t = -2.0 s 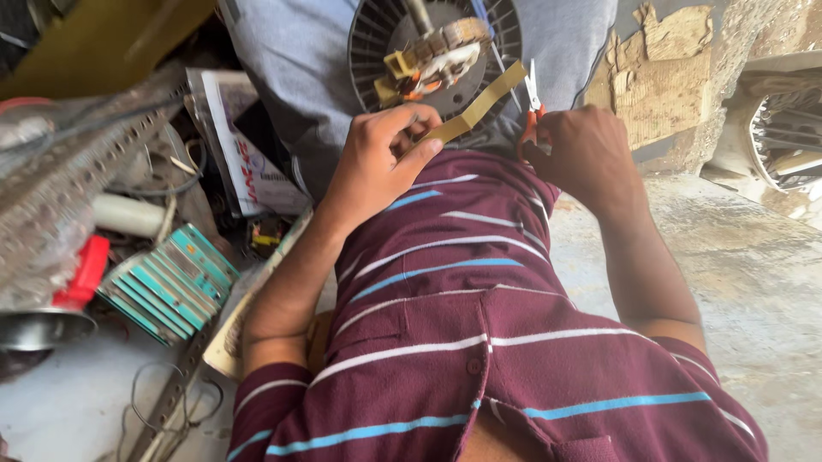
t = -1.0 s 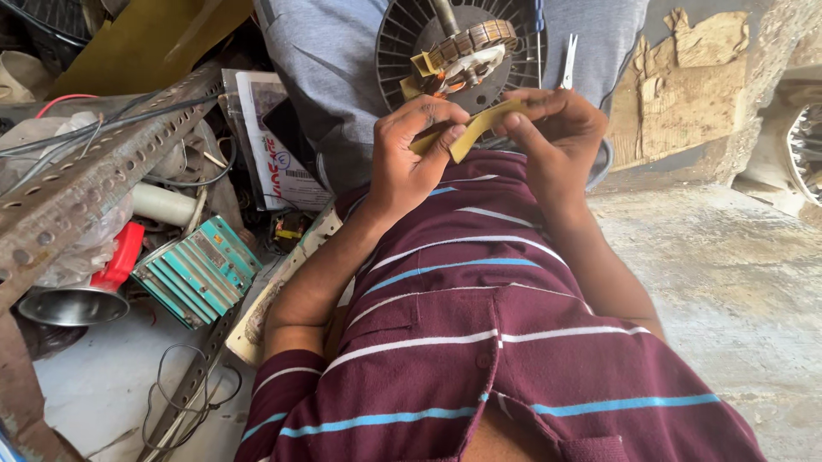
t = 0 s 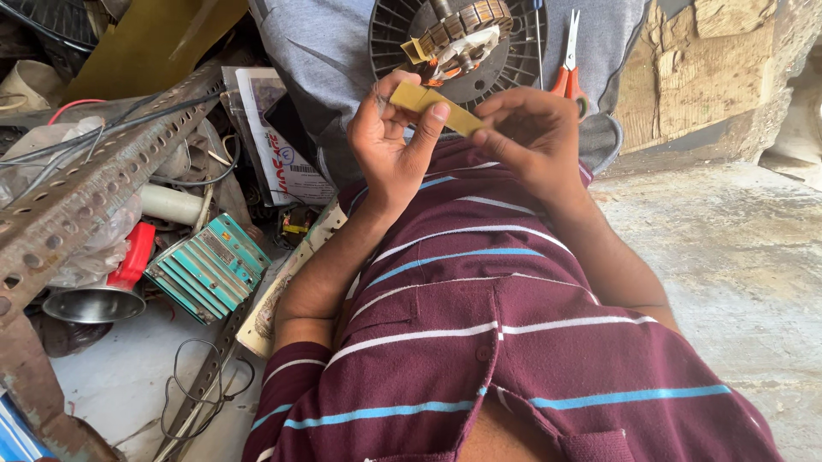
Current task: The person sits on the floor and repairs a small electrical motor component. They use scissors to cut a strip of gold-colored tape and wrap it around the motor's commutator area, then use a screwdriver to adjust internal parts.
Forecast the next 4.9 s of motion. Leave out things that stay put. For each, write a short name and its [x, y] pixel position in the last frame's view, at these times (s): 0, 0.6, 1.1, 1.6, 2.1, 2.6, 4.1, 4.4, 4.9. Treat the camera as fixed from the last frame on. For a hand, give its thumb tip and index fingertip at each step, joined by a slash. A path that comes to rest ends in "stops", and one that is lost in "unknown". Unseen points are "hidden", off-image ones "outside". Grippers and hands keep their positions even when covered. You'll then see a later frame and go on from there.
gold tape strip: [434, 109] [447, 107] [447, 106] [450, 105] [450, 106] [451, 108] [505, 115] [505, 120] [505, 122]
gold tape strip: [437, 110] [449, 110] [449, 109] [451, 108] [451, 109] [453, 112] [526, 84] stops
left hand: [439, 108]/[415, 75] [447, 99]/[435, 74] [447, 98]/[437, 73] [449, 100]/[439, 72] [450, 98]/[441, 72] [446, 97]/[434, 73] [497, 114]/[487, 84] [497, 124]/[487, 108] [496, 123]/[480, 116]
right hand: [478, 136]/[483, 112] [475, 135]/[470, 137] [476, 136]/[472, 131] [477, 136]/[473, 133] [478, 136]/[471, 133] [486, 140]/[476, 123] [496, 127]/[537, 95] [495, 132]/[533, 106] [493, 130]/[529, 109]

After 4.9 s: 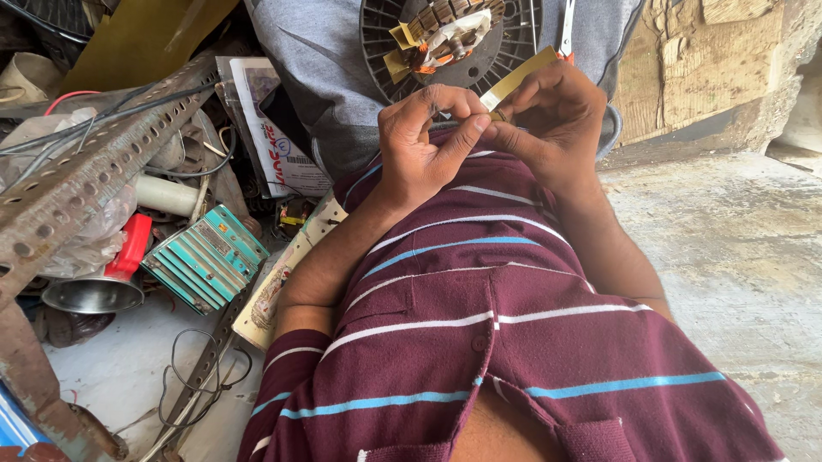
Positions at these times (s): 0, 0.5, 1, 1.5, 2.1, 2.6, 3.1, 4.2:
gold tape strip: [496, 117] [484, 129] [486, 147] [485, 171] [468, 170] [478, 169] [481, 168] [499, 207]
left hand: [486, 117]/[471, 110] [479, 133]/[462, 141] [472, 148]/[458, 152] [478, 175]/[462, 171] [472, 192]/[450, 165] [482, 184]/[460, 170] [487, 191]/[469, 167] [495, 213]/[478, 210]
right hand: [484, 125]/[520, 104] [482, 142]/[491, 113] [498, 165]/[489, 138] [494, 189]/[482, 160] [476, 164]/[483, 159] [486, 173]/[492, 158] [488, 175]/[494, 163] [513, 209]/[504, 196]

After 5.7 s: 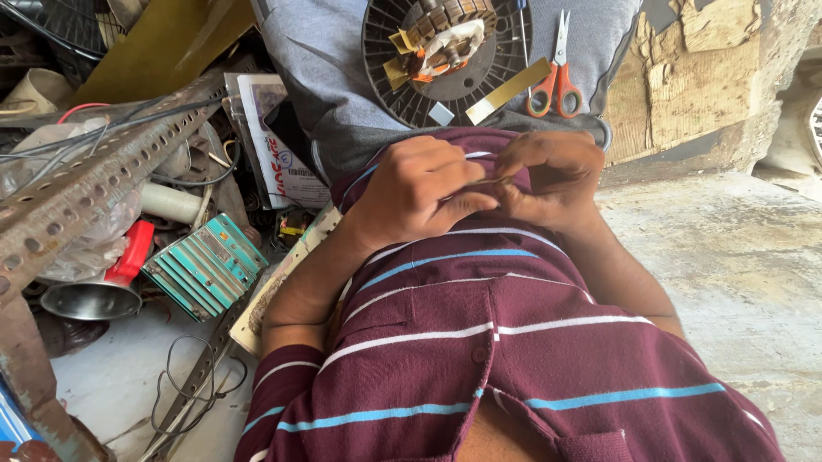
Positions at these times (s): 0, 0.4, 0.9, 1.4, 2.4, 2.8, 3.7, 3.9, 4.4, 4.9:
gold tape strip: [495, 181] [470, 168] [491, 121] [510, 77] [471, 40] [471, 42] [463, 39] [464, 40] [467, 40] hidden
motor stator with shaft: [446, 38] [446, 38] [446, 38] [454, 43] [451, 21] [469, 11] [466, 16] [463, 18] [464, 14] [446, 43]
left hand: [492, 207]/[472, 179] [471, 178]/[466, 172] [466, 131]/[446, 83] [463, 68]/outside [448, 48]/[433, 6] [457, 39]/outside [444, 22]/outside [444, 22]/outside [440, 29]/outside unknown
right hand: [499, 182]/[506, 173] [494, 181]/[499, 156] [505, 139]/[509, 135] [516, 80]/[523, 77] [480, 45]/[490, 39] [475, 45]/[484, 45] [465, 43]/[474, 43] [466, 44]/[472, 44] [472, 40]/[481, 39] [472, 32]/[482, 29]

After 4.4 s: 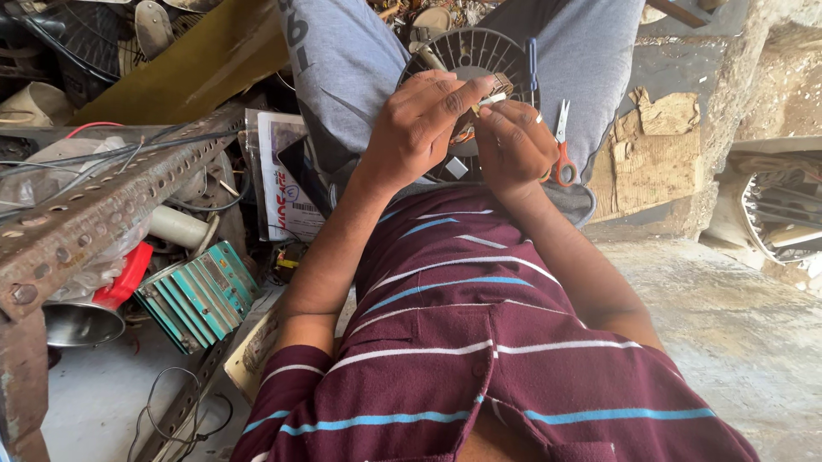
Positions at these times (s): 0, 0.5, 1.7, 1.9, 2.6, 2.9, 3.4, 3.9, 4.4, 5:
motor stator with shaft: [484, 94] [465, 108] [464, 111] [467, 104] [469, 101] [477, 94] [482, 96] [466, 109] [474, 113] [480, 114]
right hand: [478, 111]/[488, 111] [476, 104]/[487, 104] [481, 108]/[492, 108] [481, 107]/[492, 106] [483, 107]/[494, 106] [485, 112]/[486, 105] [477, 112]/[480, 103] [471, 112]/[481, 105] [547, 164]/[557, 146] [546, 154]/[558, 120]

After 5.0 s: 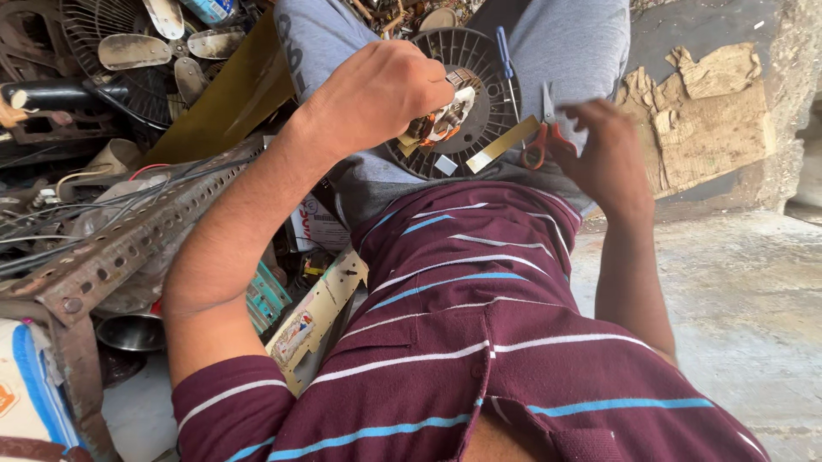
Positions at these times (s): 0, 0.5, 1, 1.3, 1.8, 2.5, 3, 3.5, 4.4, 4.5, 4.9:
blue-handled screwdriver: [507, 71] [548, 34] [510, 39] [507, 43] [506, 43] [501, 47] [504, 49] [508, 54] [564, 55] [563, 89] [550, 122]
left hand: [418, 89]/[418, 97] [419, 85]/[419, 98] [420, 91]/[418, 101] [420, 87]/[416, 98] [421, 86]/[417, 96] [422, 85]/[418, 96] [422, 86]/[419, 96] [420, 81]/[413, 97] [420, 78]/[416, 94] [421, 74]/[420, 91] [425, 73]/[426, 85]
right hand: [547, 139]/[555, 101] [537, 38]/outside [501, 32]/[517, 3] [499, 27]/[512, 5] [508, 21]/outside [508, 18]/outside [512, 18]/[532, 6] [514, 23]/[534, 9] [550, 47]/[578, 40] [563, 71]/[598, 71] [552, 106]/[588, 108]

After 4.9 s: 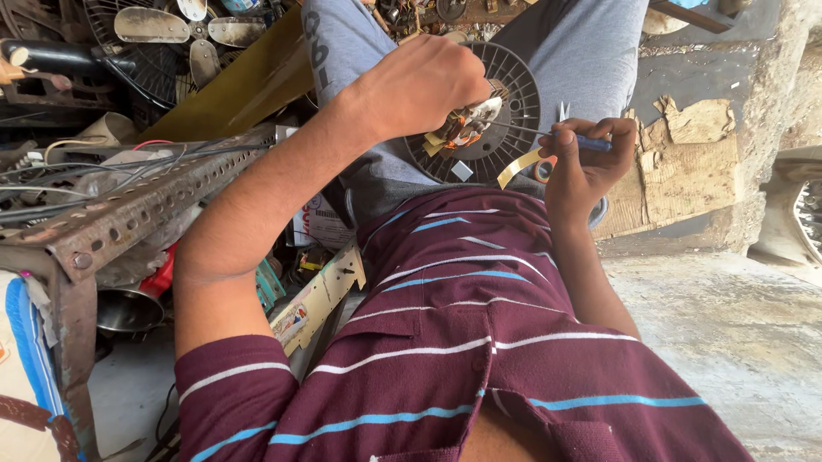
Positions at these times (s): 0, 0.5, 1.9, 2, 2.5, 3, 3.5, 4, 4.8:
blue-handled screwdriver: [565, 139] [493, 160] [488, 130] [482, 130] [479, 132] [475, 130] hidden hidden [470, 123]
right hand: [564, 127]/[596, 133] [502, 175]/[506, 159] [495, 143]/[492, 138] [489, 149]/[486, 143] [484, 140]/[481, 136] [478, 136]/[481, 132] [467, 137]/[476, 134] [459, 140]/[469, 138] [468, 134]/[488, 137]

